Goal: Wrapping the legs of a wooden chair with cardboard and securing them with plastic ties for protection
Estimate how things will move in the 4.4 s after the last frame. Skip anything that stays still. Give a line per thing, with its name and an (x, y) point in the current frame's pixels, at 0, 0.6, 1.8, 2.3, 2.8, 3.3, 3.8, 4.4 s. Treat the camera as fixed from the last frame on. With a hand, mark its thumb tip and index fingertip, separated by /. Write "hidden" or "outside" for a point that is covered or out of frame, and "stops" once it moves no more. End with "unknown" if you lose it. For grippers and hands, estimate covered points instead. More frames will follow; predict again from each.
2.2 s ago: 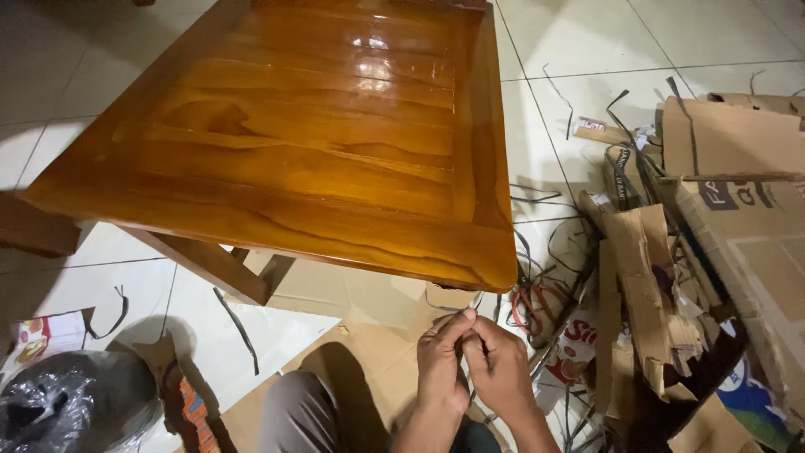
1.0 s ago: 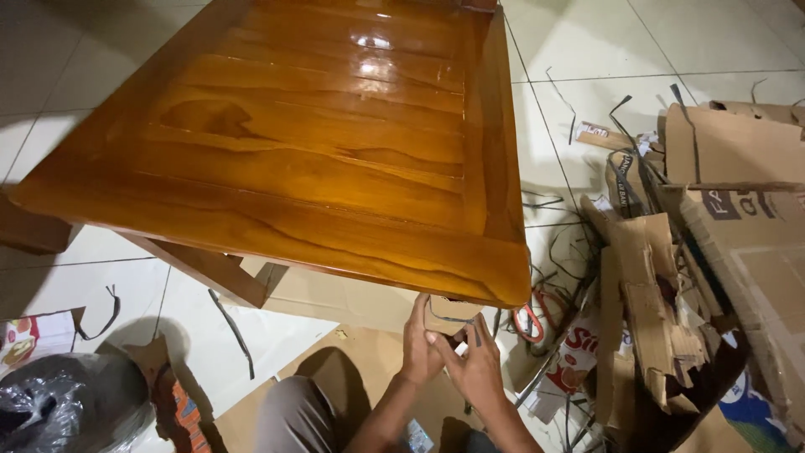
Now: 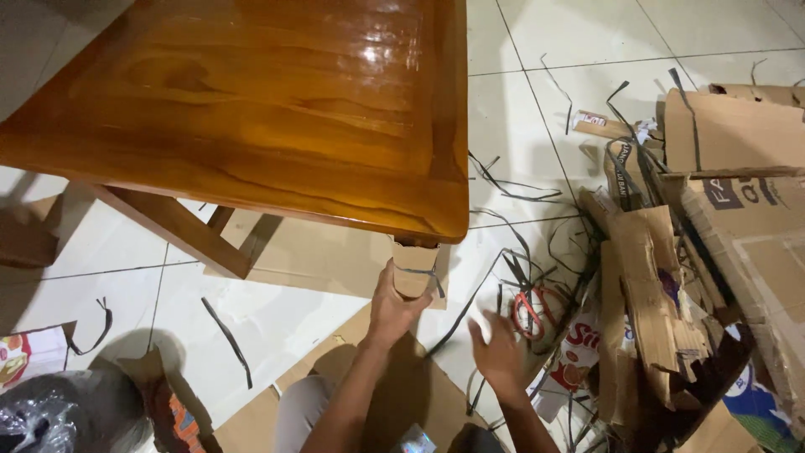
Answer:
glossy wooden chair: (274, 116) (275, 99) stops
short black plastic tie: (498, 305) (467, 350) (452, 363) (474, 375) (470, 375) (455, 368) (448, 359) (440, 351)
long black plastic tie: (506, 226) (506, 226) (506, 226) (506, 226) (506, 226) (506, 226) (495, 240) (482, 360)
left hand: (432, 290)/(389, 261) (448, 383)/(448, 366) (460, 383)/(456, 380) (468, 401)/(465, 392) (464, 393)/(465, 387) (451, 391)/(450, 382) (440, 383)/(444, 373) (443, 373)/(455, 366)
right hand: (472, 321)/(481, 311) (474, 380)/(472, 363) (589, 383)/(570, 382) (518, 367)/(510, 343) (526, 399)/(542, 398) (474, 322)/(476, 309) (464, 249)/(462, 243) (460, 402)/(469, 405)

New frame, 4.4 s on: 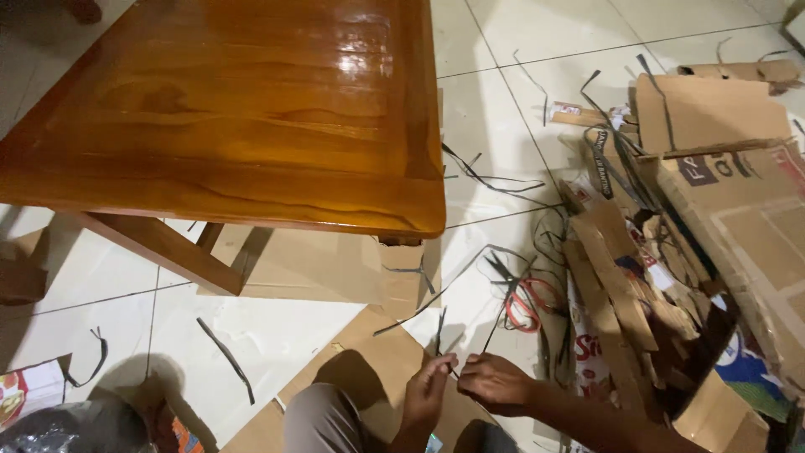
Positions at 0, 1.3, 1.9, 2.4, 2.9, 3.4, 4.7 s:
short black plastic tie: (439, 346) (435, 385) stops
long black plastic tie: (481, 350) (450, 401) (440, 384) (447, 349) (398, 369) (434, 336) (463, 327)
curved black plastic strip: (436, 297) (383, 345) (395, 350) stops
left hand: (444, 368)/(456, 360) (384, 370)/(396, 377) (338, 356)/(345, 364) (465, 417)/(449, 364) (334, 356)/(348, 356) (276, 367)/(291, 356) (360, 350)/(379, 351)
right hand: (463, 395)/(472, 396) (485, 420)/(465, 384) (527, 395)/(539, 400) (457, 366)/(459, 402) (463, 376)/(458, 397) (551, 282)/(561, 312) (547, 301)/(559, 301)

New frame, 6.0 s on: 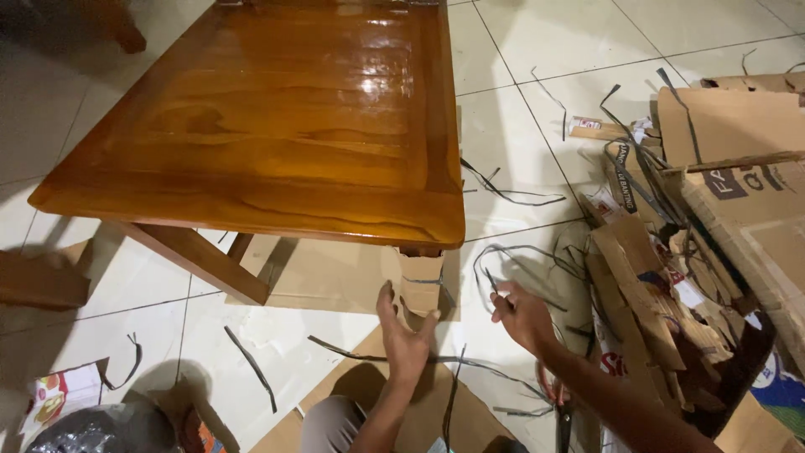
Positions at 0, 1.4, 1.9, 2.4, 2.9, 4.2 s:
long black plastic tie: (509, 258) (507, 269) (504, 273) (498, 279) (489, 297) (471, 304)
left hand: (435, 311)/(386, 286) (444, 295)/(420, 274) (396, 296)/(398, 272) (399, 291)/(405, 289) (380, 323)/(383, 322) (414, 311)/(428, 322)
right hand: (492, 296)/(495, 287) (422, 306)/(419, 285) (414, 316)/(410, 296) (428, 313)/(427, 301) (430, 311)/(440, 288) (447, 324)/(435, 317)

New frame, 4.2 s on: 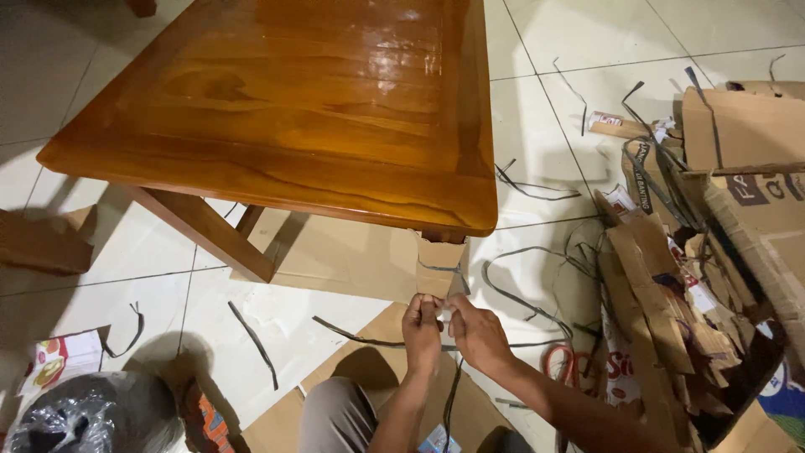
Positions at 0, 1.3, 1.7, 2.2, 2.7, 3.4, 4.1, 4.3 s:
long black plastic tie: (484, 296) (455, 341) (454, 342) (447, 339) (451, 339) (450, 339) (441, 337) (441, 337)
left hand: (425, 299)/(439, 311) (447, 308)/(446, 322) (440, 313)/(445, 319) (440, 319)/(438, 333) (438, 319)/(444, 329) (434, 317)/(437, 332) (421, 308)/(415, 322) (421, 306)/(415, 332)
right hand: (458, 315)/(447, 307) (459, 320)/(461, 306) (453, 318)/(453, 314) (442, 314)/(444, 312) (443, 312)/(442, 314) (447, 319)/(449, 325) (463, 297)/(465, 298) (460, 298)/(465, 297)

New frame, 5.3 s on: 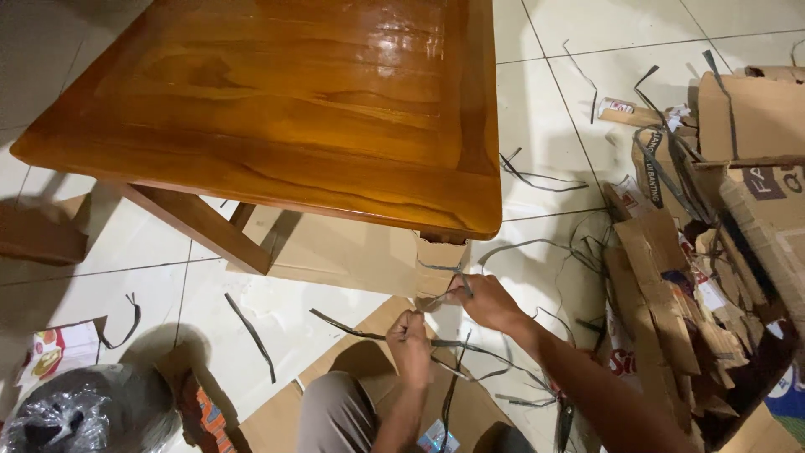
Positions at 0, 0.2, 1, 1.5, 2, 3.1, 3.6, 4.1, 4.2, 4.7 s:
long black plastic tie: (428, 321) (436, 317) (458, 317) (446, 313) (443, 307) (444, 304) stops
left hand: (420, 318)/(408, 340) (430, 321)/(424, 347) (469, 339)/(478, 338) (446, 320)/(449, 322) (434, 316)/(437, 318) (437, 305)/(438, 317) (437, 306)/(430, 325) (436, 306)/(438, 315) (436, 308)/(438, 312) (436, 311)/(440, 303)
right hand: (456, 290)/(450, 302) (461, 285)/(449, 295) (470, 324)/(461, 318) (454, 306)/(445, 305) (456, 305)/(453, 300) (451, 305)/(449, 303) (455, 305)/(443, 300) (453, 307)/(450, 311) (448, 310)/(445, 305) (448, 305)/(444, 301)

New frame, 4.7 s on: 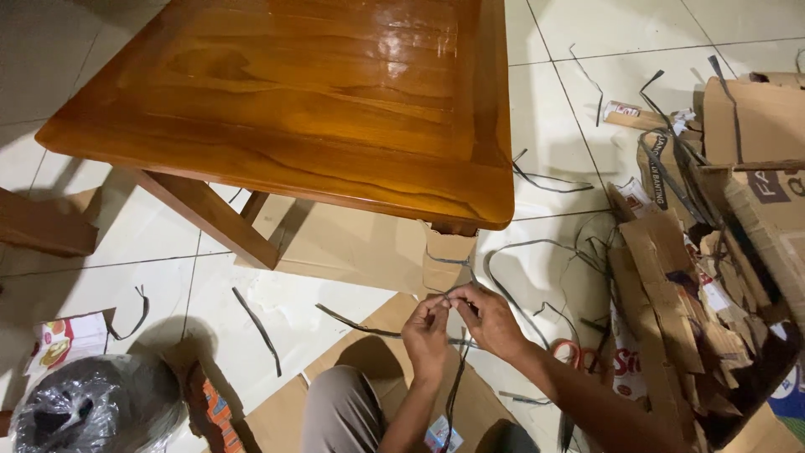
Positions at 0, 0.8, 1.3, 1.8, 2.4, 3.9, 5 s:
long black plastic tie: (448, 297) (449, 297) (453, 298) (457, 308) (460, 328) (465, 351) (447, 341)
orange-handled scissors: (574, 370) (574, 370) (574, 370) (574, 370) (574, 370) (578, 406) (511, 363)
left hand: (442, 308)/(446, 301) (438, 303)/(441, 299) (406, 288)/(413, 288) (454, 300)/(458, 307) (452, 298)/(457, 308) (469, 374)/(465, 363) (446, 310)/(446, 312)
right hand: (455, 301)/(450, 298) (461, 303)/(462, 304) (469, 314)/(467, 318) (469, 324)/(462, 319) (470, 340)/(464, 334) (598, 392)/(571, 371) (503, 380)/(505, 366)

